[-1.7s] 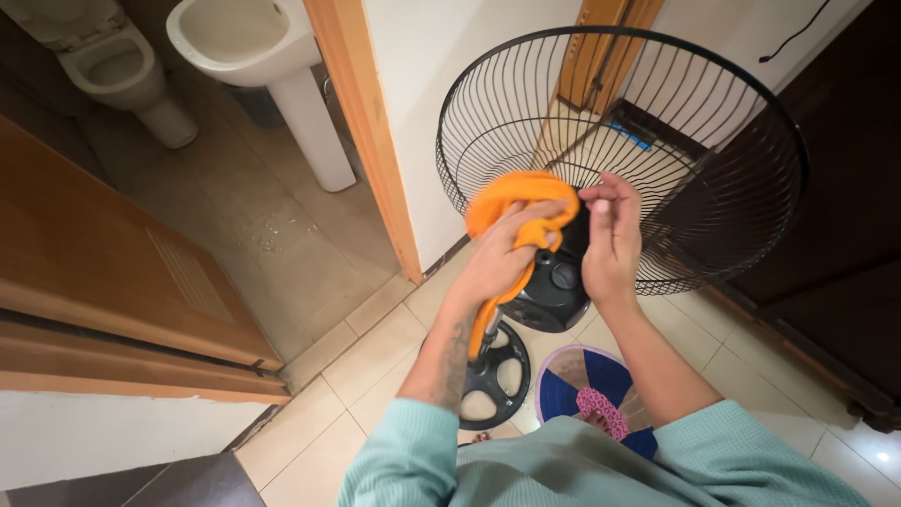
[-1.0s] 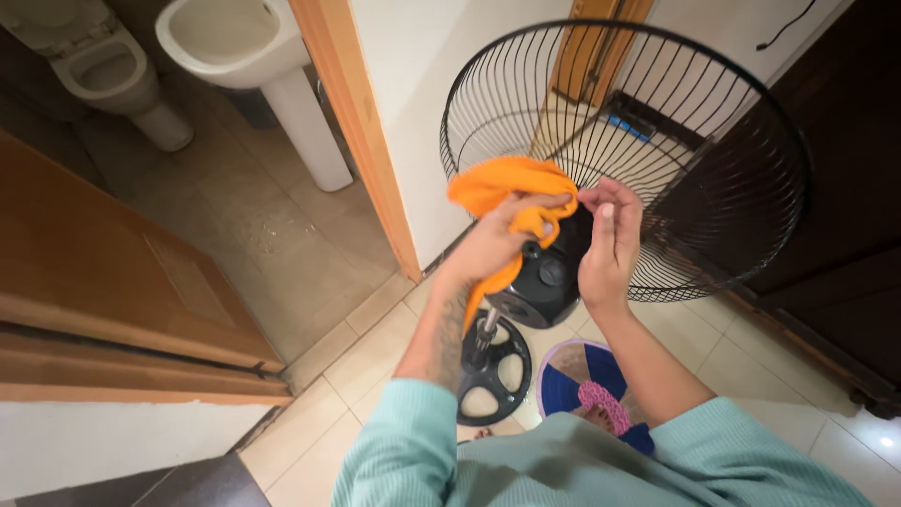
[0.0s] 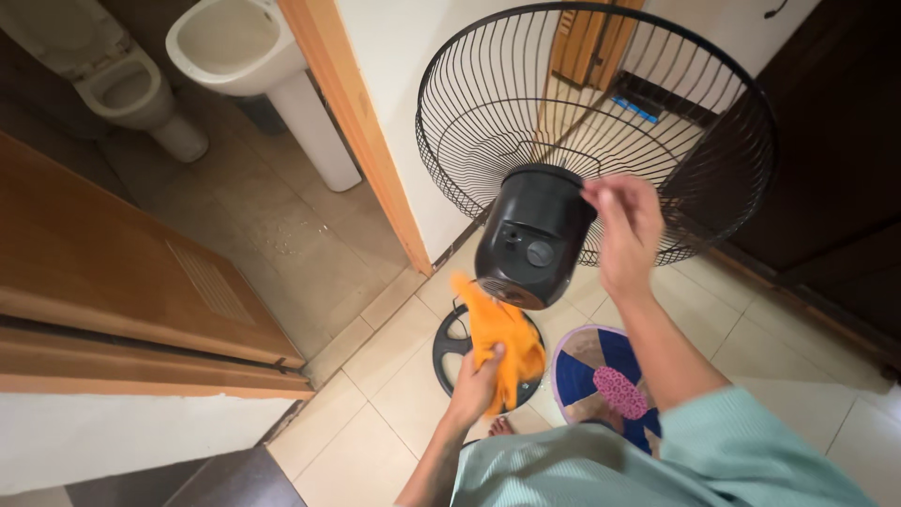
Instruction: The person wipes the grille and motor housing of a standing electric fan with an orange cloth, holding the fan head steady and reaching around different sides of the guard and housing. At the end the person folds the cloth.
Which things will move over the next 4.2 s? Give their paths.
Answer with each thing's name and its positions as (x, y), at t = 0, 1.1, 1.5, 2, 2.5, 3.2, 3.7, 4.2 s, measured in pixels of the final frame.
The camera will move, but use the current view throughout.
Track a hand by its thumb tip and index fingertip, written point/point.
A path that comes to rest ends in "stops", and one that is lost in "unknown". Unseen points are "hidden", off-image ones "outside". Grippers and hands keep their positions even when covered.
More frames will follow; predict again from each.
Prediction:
orange cloth: (501, 338) (569, 179) (560, 247) (548, 308) (599, 372) (584, 322) (656, 349) (568, 301)
black standing fan: (535, 232) (533, 234) (536, 215) (548, 228) (561, 244) (571, 241) (548, 239) (561, 229)
left hand: (495, 337)/(507, 337) (517, 183)/(476, 145) (528, 214)/(492, 175) (528, 236)/(498, 196) (512, 206)/(520, 178) (545, 228)/(545, 200) (510, 252)/(519, 203) (540, 263)/(538, 213)
right hand: (602, 202)/(603, 186) (509, 177)/(507, 147) (579, 232)/(595, 198) (563, 267)/(562, 238) (589, 360)/(608, 343) (614, 304)/(605, 278) (663, 350)/(660, 326) (576, 307)/(599, 280)

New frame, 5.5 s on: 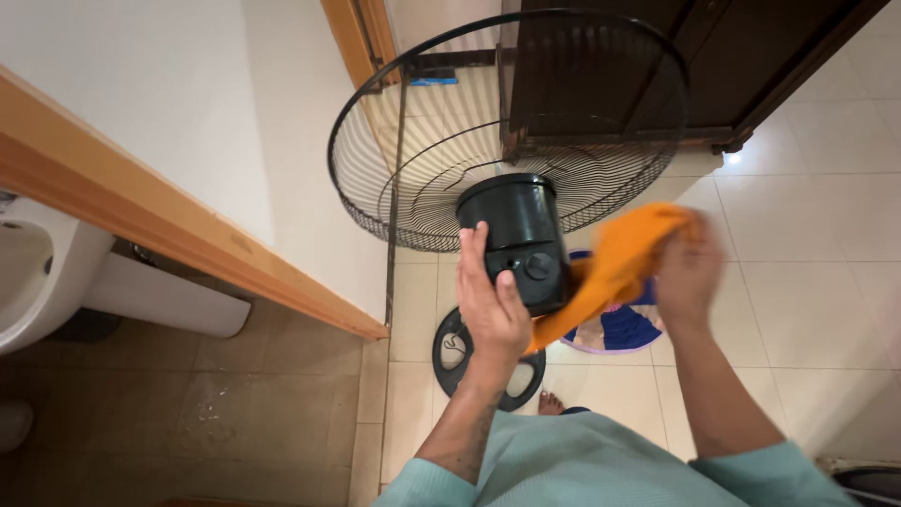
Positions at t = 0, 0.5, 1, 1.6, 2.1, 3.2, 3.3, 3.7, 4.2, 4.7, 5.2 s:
orange cloth: (615, 265) (550, 268) (538, 272) (542, 282) (589, 289) (521, 356) (522, 354) (523, 388) (539, 362) (450, 383) (484, 249)
black standing fan: (514, 237) (514, 229) (508, 225) (508, 220) (513, 234) (507, 238) (507, 242) (514, 241) (514, 241) (514, 241) (538, 208)
left hand: (508, 270)/(469, 231) (508, 278)/(474, 239) (509, 277)/(483, 238) (506, 274)/(480, 234) (501, 276)/(474, 235) (496, 274)/(473, 237) (498, 276)/(475, 239) (467, 343)/(456, 303) (378, 443)/(405, 439) (421, 360)/(454, 337) (540, 234)/(516, 194)
right hand: (658, 237)/(649, 221) (531, 289)/(532, 256) (543, 294)/(524, 270) (546, 293)/(532, 263) (616, 288)/(618, 254) (537, 242)/(517, 225) (533, 257)/(512, 248) (544, 359)/(518, 348) (655, 332)/(632, 299) (515, 405)/(490, 381) (571, 190)/(577, 164)

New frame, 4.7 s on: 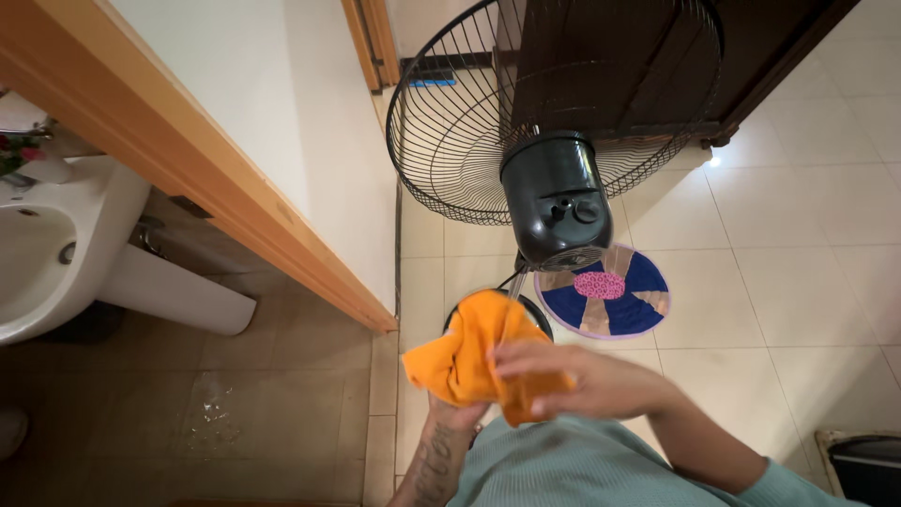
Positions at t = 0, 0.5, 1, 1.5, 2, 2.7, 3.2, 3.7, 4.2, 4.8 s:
orange cloth: (479, 352) (509, 220) (498, 254) (543, 198) (487, 241) (471, 216) (495, 203) (490, 258) (560, 347) (555, 145)
black standing fan: (556, 194) (561, 179) (552, 203) (561, 200) (542, 196) (546, 195) (537, 203) (532, 205) (528, 204) (526, 217)
left hand: (447, 334)/(477, 312) (563, 203)/(539, 167) (496, 233)/(496, 220) (581, 176)/(568, 161) (495, 222)/(508, 208) (509, 222)/(494, 198) (507, 215)/(498, 198) (479, 240)/(498, 228) (554, 333)/(554, 317) (530, 206)/(487, 178)
right hand: (547, 365)/(521, 344) (588, 165)/(591, 143) (587, 175)/(589, 152) (584, 187)/(585, 163) (577, 177)/(586, 148) (570, 178)/(575, 149) (564, 187)/(573, 159) (566, 184)/(572, 156) (609, 257)/(601, 254) (560, 193)/(550, 146)

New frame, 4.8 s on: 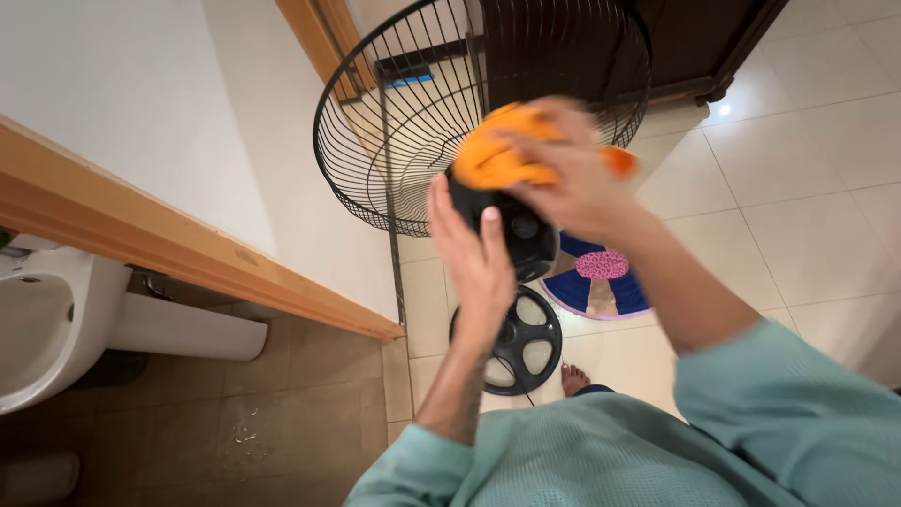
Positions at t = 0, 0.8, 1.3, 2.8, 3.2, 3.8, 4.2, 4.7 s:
orange cloth: (510, 149) (527, 325) (534, 219) (566, 164) (453, 344) (470, 210) (472, 187) (481, 196)
black standing fan: (507, 214) (490, 215) (484, 207) (515, 180) (565, 199) (569, 204) (575, 203) (583, 213)
left hand: (492, 215)/(447, 191) (504, 227)/(456, 194) (468, 210)/(425, 191) (391, 111)/(366, 69) (398, 106)/(403, 85) (385, 111)/(404, 119) (393, 116)/(412, 130) (400, 119)/(420, 127)
right hand: (522, 197)/(505, 151) (521, 269)/(508, 265) (534, 243)/(538, 218) (558, 225)/(608, 190) (461, 304)/(476, 275) (464, 217)/(485, 188) (447, 199)/(465, 182) (471, 206)/(486, 186)

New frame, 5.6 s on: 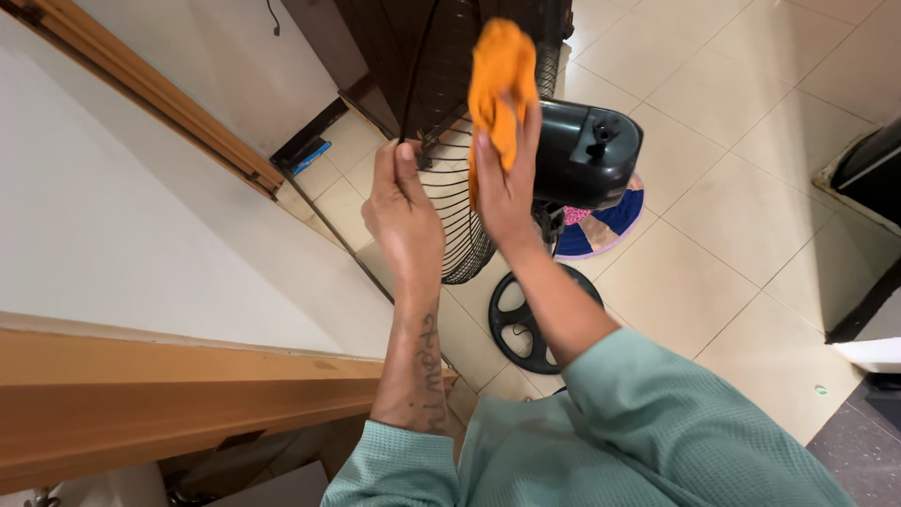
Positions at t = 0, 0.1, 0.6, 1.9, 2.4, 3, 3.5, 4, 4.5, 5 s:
orange cloth: (501, 92) (500, 166) (494, 230) (541, 50) (480, 253) (473, 164) (482, 220) (481, 221) (490, 219) (512, 233)
black standing fan: (574, 155) (569, 151) (565, 151) (578, 155) (567, 158) (562, 154) (558, 149) (550, 149) (562, 152) (560, 147)
left hand: (401, 149)/(411, 151) (397, 151)/(410, 154) (396, 147)/(410, 152) (408, 163)/(418, 162) (395, 157)/(408, 161) (392, 153)/(407, 165) (392, 150)/(408, 165) (376, 152)/(394, 166) (386, 152)/(403, 166) (397, 160)/(413, 173)
right hand: (483, 144)/(502, 100) (483, 187)/(492, 154) (493, 223)/(496, 207) (521, 60)/(542, 26) (484, 275)/(484, 240) (469, 194)/(475, 161) (462, 237)/(466, 211) (467, 233)/(473, 212) (479, 232)/(479, 204) (498, 234)/(502, 209)

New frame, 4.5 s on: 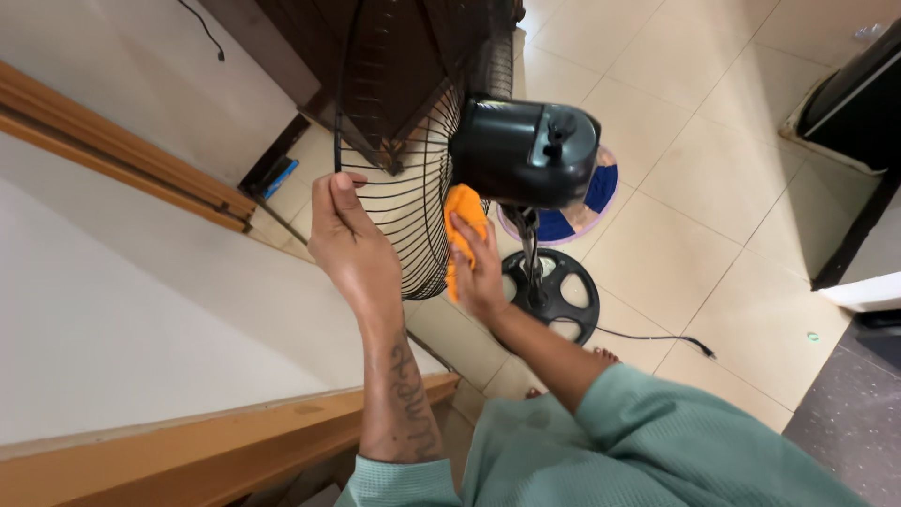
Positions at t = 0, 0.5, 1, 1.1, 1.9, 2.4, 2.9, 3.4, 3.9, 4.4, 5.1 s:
orange cloth: (463, 225) (489, 234) (523, 242) (491, 179) (402, 74) (493, 12) (454, 68) (453, 139) (466, 134) (471, 133) (455, 31)
black standing fan: (521, 152) (518, 149) (523, 151) (542, 154) (541, 141) (513, 161) (506, 155) (503, 170) (512, 157) (514, 153) (503, 156)
left hand: (339, 180)/(361, 190) (351, 187)/(372, 196) (367, 190)/(386, 198) (376, 187)/(393, 194) (370, 205)/(384, 212) (335, 224)/(351, 232) (330, 84)/(312, 100) (287, 121)/(291, 144) (319, 106)/(323, 133) (331, 99)/(331, 118) (332, 117)/(336, 143)
right hand: (453, 240)/(450, 211) (475, 236)/(475, 211) (524, 250)/(520, 225) (483, 242)/(477, 206) (418, 111)/(402, 90) outside (446, 119)/(444, 111) (472, 155)/(454, 146) (480, 139)/(462, 130) (481, 147)/(467, 141) (438, 19)/outside

